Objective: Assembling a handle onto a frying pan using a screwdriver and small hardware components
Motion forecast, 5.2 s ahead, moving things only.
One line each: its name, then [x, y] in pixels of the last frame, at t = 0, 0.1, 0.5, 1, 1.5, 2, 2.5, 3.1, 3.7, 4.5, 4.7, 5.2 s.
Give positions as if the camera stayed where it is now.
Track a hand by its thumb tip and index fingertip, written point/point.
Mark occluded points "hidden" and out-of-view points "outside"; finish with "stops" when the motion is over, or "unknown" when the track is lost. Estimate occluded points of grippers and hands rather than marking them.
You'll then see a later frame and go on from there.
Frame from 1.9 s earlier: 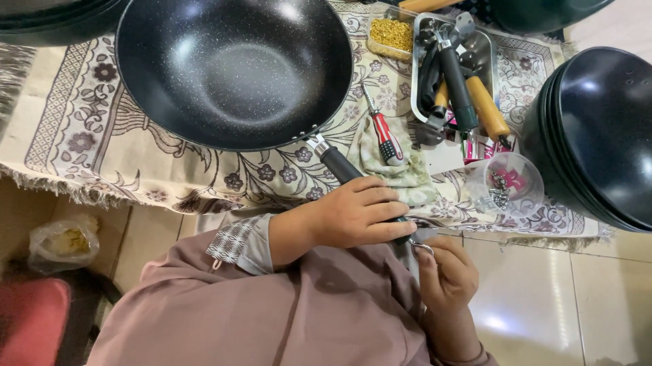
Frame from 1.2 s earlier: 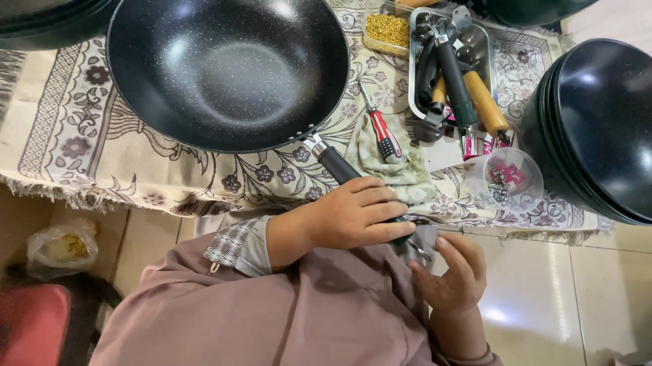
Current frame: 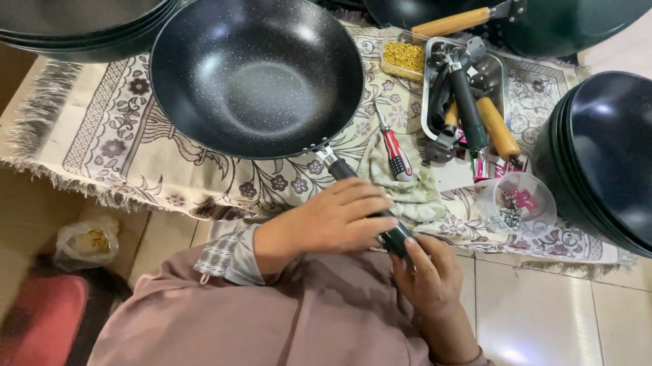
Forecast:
black speckled frying pan with dark handle: [258, 76] [260, 75] [256, 80] [246, 106] [243, 111] [234, 108] [229, 106] [228, 105] [231, 104] [236, 100] stops
metal eye bolt hanging ring: [411, 264] [413, 264] [424, 259] [465, 233] [471, 230] [467, 230] [462, 226] [459, 232] [463, 230] [458, 236] stops
left hand: [379, 234]/[392, 213] [357, 212]/[362, 183] [301, 188]/[299, 148] [309, 199]/[311, 170] [330, 208]/[338, 167] [417, 229]/[449, 202] [438, 215]/[454, 194] [431, 224]/[448, 198] [430, 226]/[448, 202] stops
right hand: [397, 250]/[409, 240] [397, 251]/[411, 239] [409, 246]/[425, 233] [445, 233]/[457, 214] [449, 224]/[458, 207] [449, 220]/[457, 208] [475, 225]/[463, 212] [453, 234]/[464, 226] [448, 237]/[474, 227] [443, 240]/[463, 230] [450, 235]/[458, 228] [442, 241]/[463, 228]

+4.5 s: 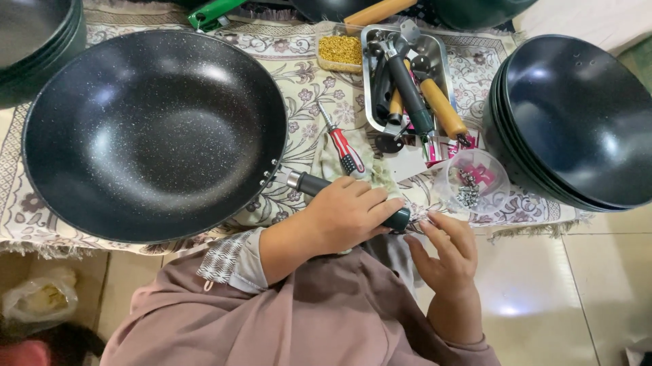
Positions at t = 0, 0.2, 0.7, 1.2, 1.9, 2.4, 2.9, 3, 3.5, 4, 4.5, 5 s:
right hand: [406, 231]/[422, 218] [411, 224]/[417, 217] [405, 233]/[422, 216] [415, 227]/[419, 206] [409, 223]/[408, 209] [402, 226]/[414, 215] [409, 219]/[403, 224] [413, 215]/[405, 233] [403, 226]/[410, 218] [409, 224]/[413, 209] [408, 229]/[407, 220] [399, 230]/[414, 215]

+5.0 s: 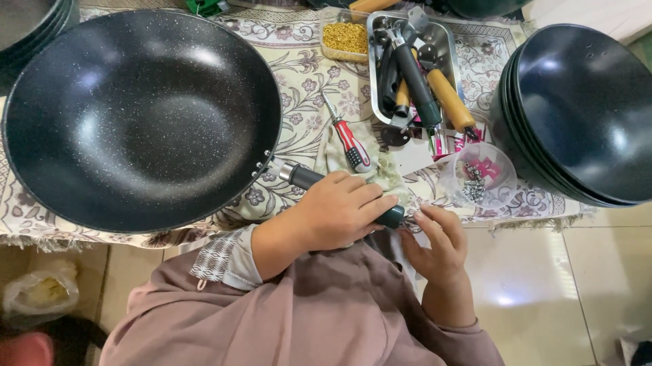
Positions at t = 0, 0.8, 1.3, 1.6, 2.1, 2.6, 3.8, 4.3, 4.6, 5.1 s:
black speckled frying pan with dark handle: [142, 121] [145, 119] [145, 123] [138, 123] [137, 123] [134, 126] [130, 126] [131, 126] [132, 127] [127, 128]
left hand: [384, 222]/[398, 194] [383, 221]/[398, 193] [363, 217]/[357, 178] [357, 214]/[352, 177] [356, 213]/[348, 178] [365, 219]/[371, 191] [364, 218]/[365, 192] [364, 216]/[375, 192] [366, 215]/[377, 193] [365, 216]/[371, 194]
right hand: [399, 227]/[415, 212] [407, 219]/[400, 221] [410, 212]/[403, 233] [404, 212]/[401, 216] [383, 218]/[395, 202] [386, 219]/[394, 198] [393, 222]/[401, 208] [398, 219]/[401, 210] [413, 204]/[400, 227] [389, 223]/[397, 206]

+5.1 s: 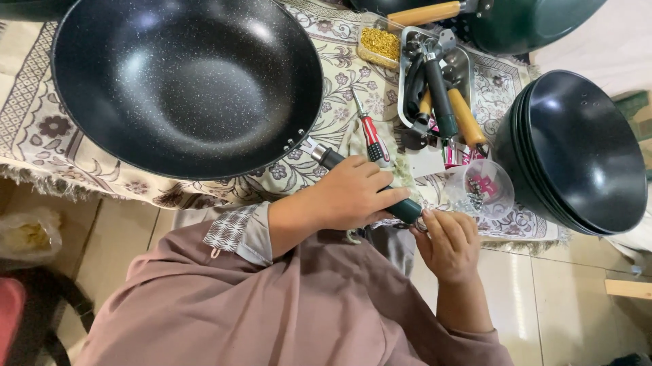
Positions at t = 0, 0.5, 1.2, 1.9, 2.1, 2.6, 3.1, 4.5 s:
right hand: [411, 223]/[423, 208] [433, 214]/[418, 230] [414, 226]/[427, 208] [416, 224]/[434, 202] [411, 221]/[424, 207] [423, 218]/[414, 230] [431, 213]/[416, 234] [407, 227]/[428, 209]

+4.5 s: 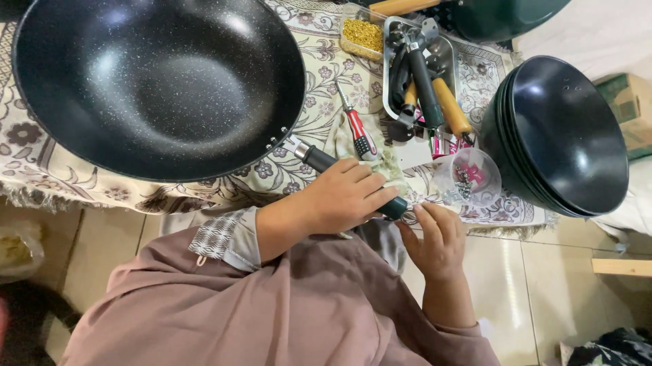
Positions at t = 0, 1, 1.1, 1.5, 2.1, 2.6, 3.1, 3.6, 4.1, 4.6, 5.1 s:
black speckled frying pan with dark handle: [160, 75] [163, 72] [162, 76] [163, 74] [166, 69] [166, 72] [162, 76] [162, 75] [178, 81] [171, 83] [165, 83]
metal eye bolt hanging ring: [411, 217] [409, 217] [409, 221] [408, 219] [406, 222] [405, 222] [407, 219] [410, 220] [419, 218] [414, 216] [405, 229]
left hand: [384, 210]/[397, 187] [385, 209]/[396, 185] [386, 211]/[395, 185] [389, 211]/[393, 182] [392, 208]/[399, 190] [391, 202]/[396, 187] [392, 203]/[397, 185] [393, 206]/[393, 187] [379, 205]/[391, 189] [376, 201]/[387, 186] [325, 224]/[337, 204]
right hand: [395, 221]/[415, 203] [405, 223]/[421, 203] [396, 225]/[423, 207] [396, 224]/[413, 204] [417, 211]/[401, 227] [407, 222]/[413, 208] [396, 220]/[412, 203] [397, 226]/[413, 206] [428, 212]/[414, 221] [426, 204]/[415, 216] [382, 224]/[360, 233]

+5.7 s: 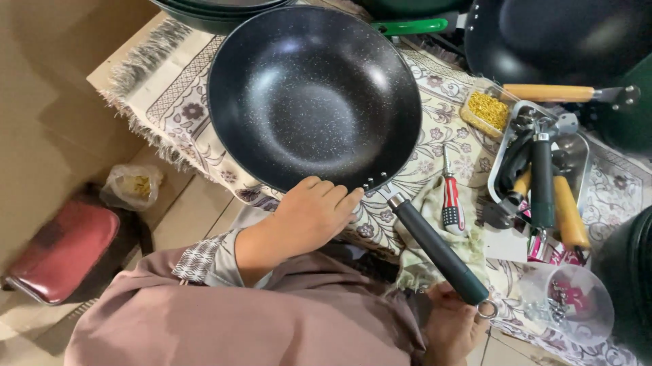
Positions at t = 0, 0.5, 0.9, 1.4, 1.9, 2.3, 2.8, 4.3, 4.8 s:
black speckled frying pan with dark handle: [315, 102] [315, 104] [287, 113] stops
metal eye bolt hanging ring: [488, 309] [535, 281] [534, 273] [534, 273] [534, 270] [531, 266] [514, 246] hidden hidden
left hand: [354, 214]/[360, 188] [390, 243]/[409, 223] [398, 261]/[425, 236] [391, 260]/[426, 233] [395, 257]/[423, 228] [401, 253]/[424, 228] [440, 224]/[450, 193] [421, 205]/[430, 171] [415, 194]/[428, 166]
right hand: [472, 308]/[479, 294] [508, 286]/[500, 265] [443, 263]/[448, 255] [524, 283]/[510, 268] [546, 271]/[521, 276] [541, 266]/[534, 266] [511, 166]/[521, 169] [459, 107]/[457, 100] [464, 102]/[464, 98]

